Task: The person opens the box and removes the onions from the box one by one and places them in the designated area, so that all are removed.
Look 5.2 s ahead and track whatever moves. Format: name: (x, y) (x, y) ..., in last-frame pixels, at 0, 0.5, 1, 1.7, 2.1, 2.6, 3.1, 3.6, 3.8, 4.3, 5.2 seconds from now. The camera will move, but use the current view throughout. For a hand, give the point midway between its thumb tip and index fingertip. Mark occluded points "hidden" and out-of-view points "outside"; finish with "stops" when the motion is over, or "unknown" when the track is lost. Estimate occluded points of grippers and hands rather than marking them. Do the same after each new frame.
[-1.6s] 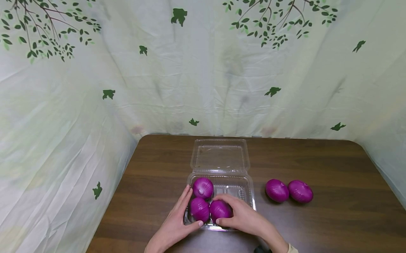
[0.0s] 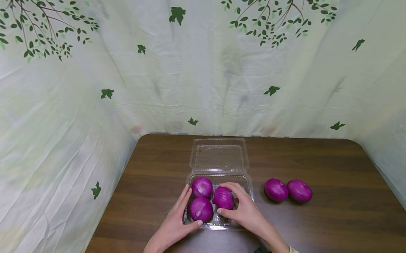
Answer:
purple onion: (223, 199) (224, 197) (226, 197) (229, 198) (234, 198) (242, 199) (250, 203) (257, 202) (262, 201) (276, 197) (302, 191)
right hand: (213, 198) (214, 197) (215, 197) (221, 200) (227, 199) (234, 200) (244, 203) (252, 203) (255, 201) (269, 198) (297, 191)

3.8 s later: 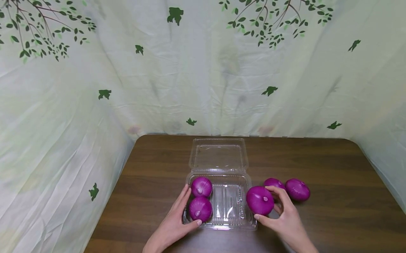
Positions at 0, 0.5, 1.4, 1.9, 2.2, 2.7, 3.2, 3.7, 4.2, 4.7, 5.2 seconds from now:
purple onion: (260, 200) (274, 197) (300, 190) (315, 189) (323, 187) (325, 190) (319, 190) stops
right hand: (254, 201) (267, 198) (295, 190) (310, 188) (318, 186) (322, 190) (318, 189) (319, 190) (322, 188) (291, 191) (260, 188)

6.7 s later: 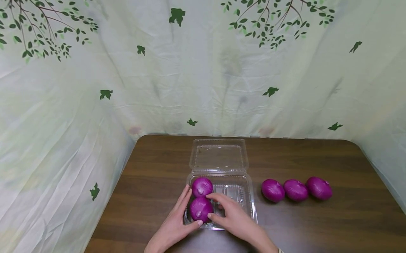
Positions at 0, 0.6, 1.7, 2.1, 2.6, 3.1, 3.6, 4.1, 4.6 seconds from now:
purple onion: (201, 209) (201, 209) (204, 207) (208, 204) (215, 203) (222, 203) (227, 201) (232, 201) (239, 202)
right hand: (200, 206) (197, 206) (199, 204) (205, 202) (213, 203) (220, 204) (224, 204) (230, 202) (235, 204)

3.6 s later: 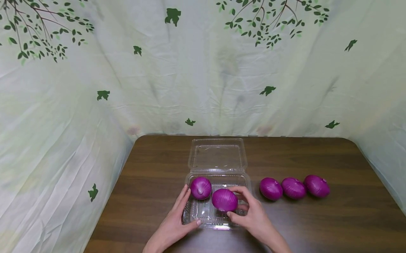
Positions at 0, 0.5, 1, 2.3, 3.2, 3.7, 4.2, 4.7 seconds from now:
purple onion: (225, 200) (230, 200) (236, 201) (273, 218) (272, 220) (276, 217) stops
right hand: (222, 203) (228, 201) (233, 203) (268, 220) (265, 224) (271, 218) (272, 217) (269, 210)

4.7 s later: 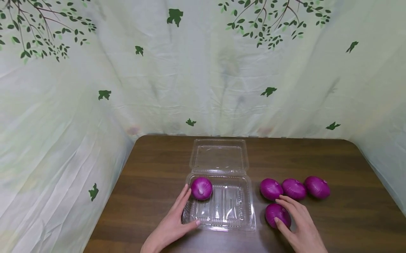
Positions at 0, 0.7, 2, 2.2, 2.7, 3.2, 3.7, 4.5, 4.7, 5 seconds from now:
purple onion: (202, 189) (202, 189) (202, 189) (203, 189) (202, 199) (202, 207) (207, 202) (221, 207) (225, 207) (231, 207)
right hand: (269, 210) (230, 204) (199, 190) (198, 188) (196, 194) (194, 205) (199, 199) (216, 203) (220, 203) (227, 204)

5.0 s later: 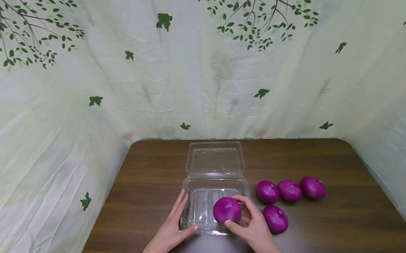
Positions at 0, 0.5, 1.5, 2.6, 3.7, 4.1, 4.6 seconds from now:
purple onion: (227, 212) (244, 213) (273, 212) (301, 209) (304, 218) (302, 220) (299, 216)
right hand: (223, 209) (239, 213) (266, 213) (295, 210) (299, 221) (295, 221) (294, 218)

